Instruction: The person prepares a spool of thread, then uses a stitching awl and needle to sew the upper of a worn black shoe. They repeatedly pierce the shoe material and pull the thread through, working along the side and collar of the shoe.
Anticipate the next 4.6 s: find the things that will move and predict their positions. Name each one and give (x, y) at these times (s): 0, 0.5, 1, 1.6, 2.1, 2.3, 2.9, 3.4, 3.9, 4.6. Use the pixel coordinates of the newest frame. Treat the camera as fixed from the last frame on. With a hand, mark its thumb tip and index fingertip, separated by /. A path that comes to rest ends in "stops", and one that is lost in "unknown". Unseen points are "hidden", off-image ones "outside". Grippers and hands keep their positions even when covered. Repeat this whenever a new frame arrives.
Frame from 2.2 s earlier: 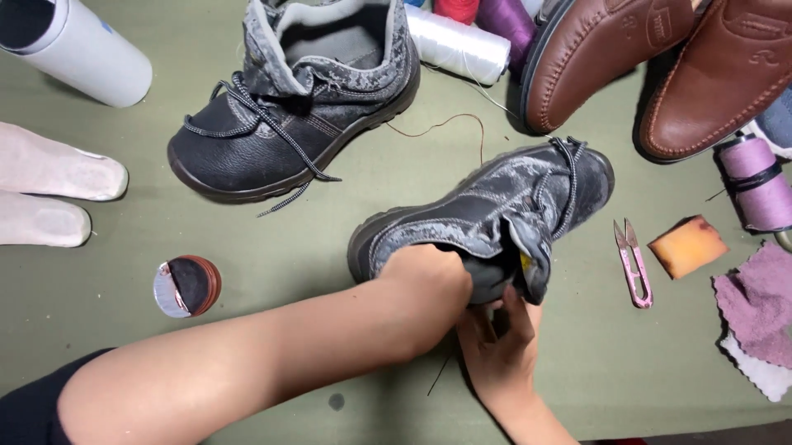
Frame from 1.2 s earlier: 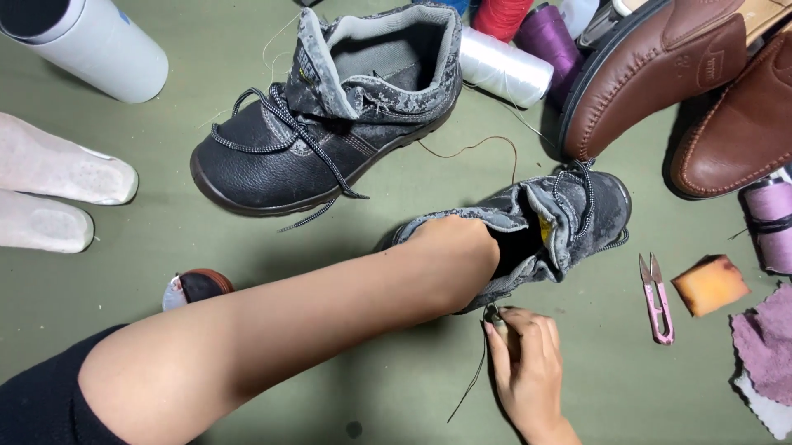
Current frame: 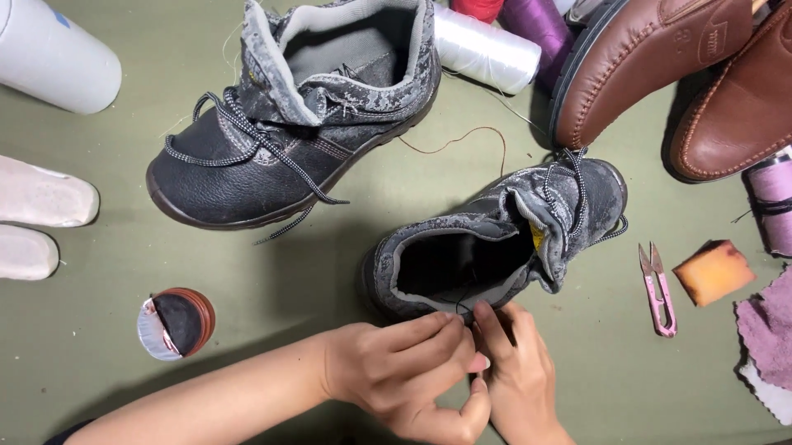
worn black shoe with scuffed toe: (501, 241) (510, 260) (514, 242) (513, 240) (537, 261) (523, 246) (519, 226) (530, 264) (489, 281) (534, 223)
wooden-handled stitching awl: hidden hidden hidden (499, 351) (502, 350) (497, 344) (491, 319) (494, 349) (486, 387) (509, 312)
black stitching thread: (463, 309) (474, 337) (463, 401) (464, 359) (464, 359) (464, 359) (464, 359) hidden hidden (469, 363)
left hand: (468, 385)/(468, 391) (490, 404)/(479, 387) (471, 298)/(480, 277) (450, 294)/(422, 297) (499, 345)/(443, 330) (474, 327)/(443, 308) (468, 272)/(448, 271) (477, 317)/(473, 340) (476, 370)/(463, 394) (473, 251)/(473, 278)
right hand: (475, 348)/(483, 307) (492, 394)/(495, 350) (468, 337)/(472, 317) (494, 376)/(505, 348) (508, 371)/(506, 346) (514, 365)/(500, 341) (504, 315)/(474, 310) (499, 344)/(490, 360) (480, 364)/(498, 388) (512, 319)/(496, 285)

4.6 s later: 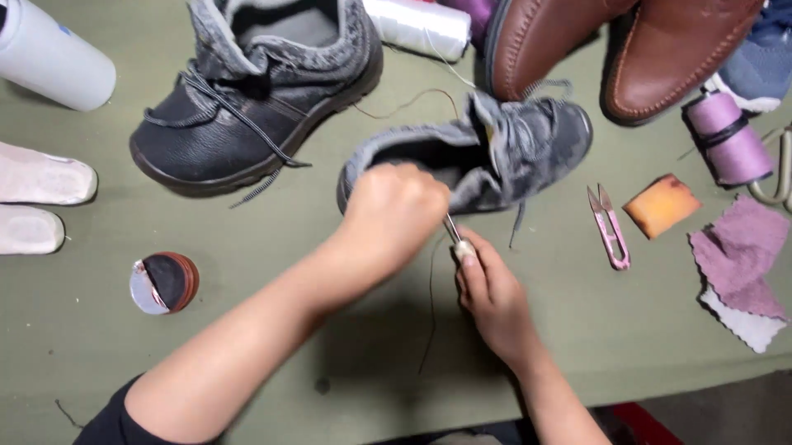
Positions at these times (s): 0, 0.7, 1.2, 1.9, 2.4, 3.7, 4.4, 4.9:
wooden-handled stitching awl: (465, 253) (467, 263) (464, 261) (468, 267) (468, 267) (530, 275) (480, 275) (479, 269)
black stitching thread: (432, 303) (438, 303) (435, 303) (431, 300) (432, 300) (440, 283) stops
left hand: (421, 193)/(423, 216) (424, 208)/(417, 202) (415, 189)/(414, 205) (415, 180)/(415, 204) (414, 197)/(412, 200) (425, 207)/(407, 198) (426, 204)/(414, 200) (420, 202)/(415, 201)
right hand: (467, 258)/(454, 232) (467, 264)/(455, 228) (468, 271)/(457, 232) (476, 267)/(459, 234) (475, 271)/(460, 237) (528, 283)/(523, 252) (482, 285)/(476, 254) (483, 280)/(480, 248)

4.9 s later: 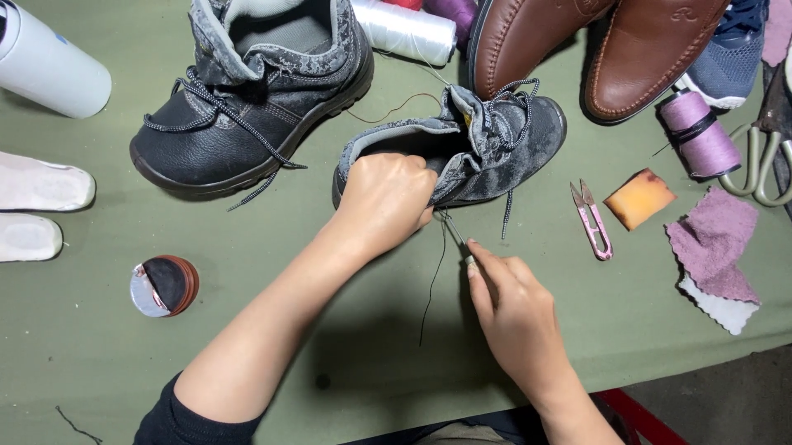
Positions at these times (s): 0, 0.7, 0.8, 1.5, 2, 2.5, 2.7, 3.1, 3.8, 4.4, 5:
worn black shoe with scuffed toe: (455, 152) (456, 152) (457, 152) (457, 153) (468, 160) (461, 160) (463, 160) (470, 160) stops
wooden-handled stitching awl: (471, 262) (481, 258) (475, 259) (557, 278) stops
black stitching thread: (433, 278) (433, 274) (434, 274) (447, 269) (431, 247) (424, 240) (423, 243) (425, 242) (431, 237) stops
left hand: (414, 201)/(409, 200) (418, 203)/(407, 199) (419, 205)/(408, 199) (423, 206)/(404, 196) (437, 157)/(401, 195) (404, 180)/(393, 183) (418, 168)/(423, 179) (420, 155)/(411, 158) (421, 145)/(415, 161) stops
right hand: (476, 273)/(472, 243) (482, 264)/(469, 243) (480, 268)/(464, 249) (488, 276)/(498, 236) (427, 264)/(426, 234) (426, 259)/(416, 251) (427, 259)/(417, 251) (427, 258)/(418, 250) (429, 255)/(421, 246) (431, 255)/(422, 246) (436, 252)/(421, 246)

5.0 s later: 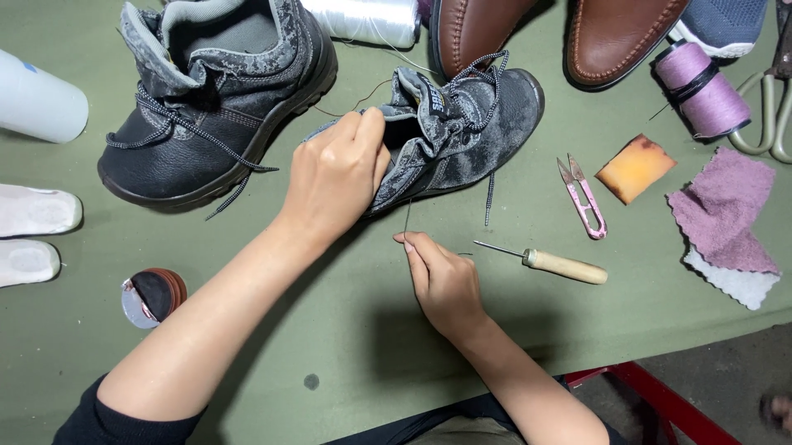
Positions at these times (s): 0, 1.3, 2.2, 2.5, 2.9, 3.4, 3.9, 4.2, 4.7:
black stitching thread: (405, 230) (407, 231) (404, 234) (404, 234) (403, 232) (403, 232) (419, 246) (439, 263) (439, 263)
left hand: (372, 133)/(367, 149) (373, 170)/(370, 180) (386, 160)/(386, 165) (391, 157)/(385, 165) (399, 167)/(389, 175) (399, 164)/(394, 175) (394, 158)/(387, 165) (372, 143)/(388, 165) (363, 145)/(404, 150)
right hand: (412, 244)/(396, 239) (406, 255)/(397, 240) (405, 257)/(397, 246) (405, 257)/(395, 247) (405, 256)/(395, 247) (405, 255)/(395, 248) (428, 276)/(418, 264) (519, 304)/(517, 274) (535, 275)/(540, 257)

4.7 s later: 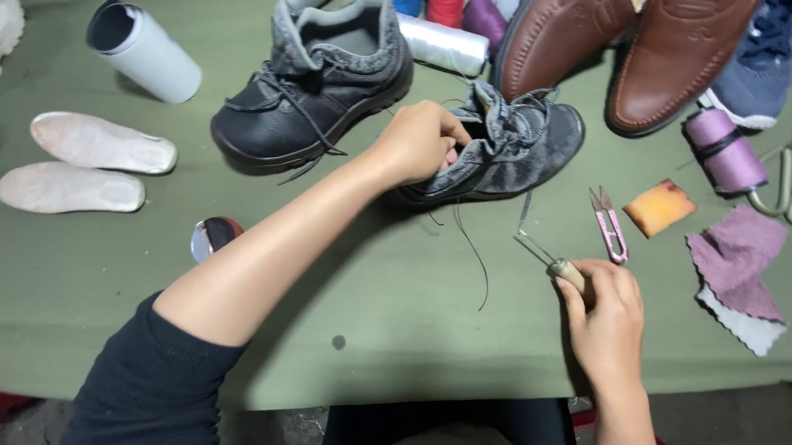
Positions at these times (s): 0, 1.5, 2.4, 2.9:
worn black shoe with scuffed toe: (489, 152) (490, 151) (490, 149) (479, 136)
wooden-handled stitching awl: (567, 272) (521, 267) (502, 259) (509, 260)
left hand: (436, 140)/(468, 152) (434, 147)/(442, 161) (436, 162)/(436, 172) (403, 187)/(382, 204)
right hand: (564, 282)/(570, 268) (516, 277)/(525, 261) (497, 267)/(505, 249) (515, 266)/(523, 240)

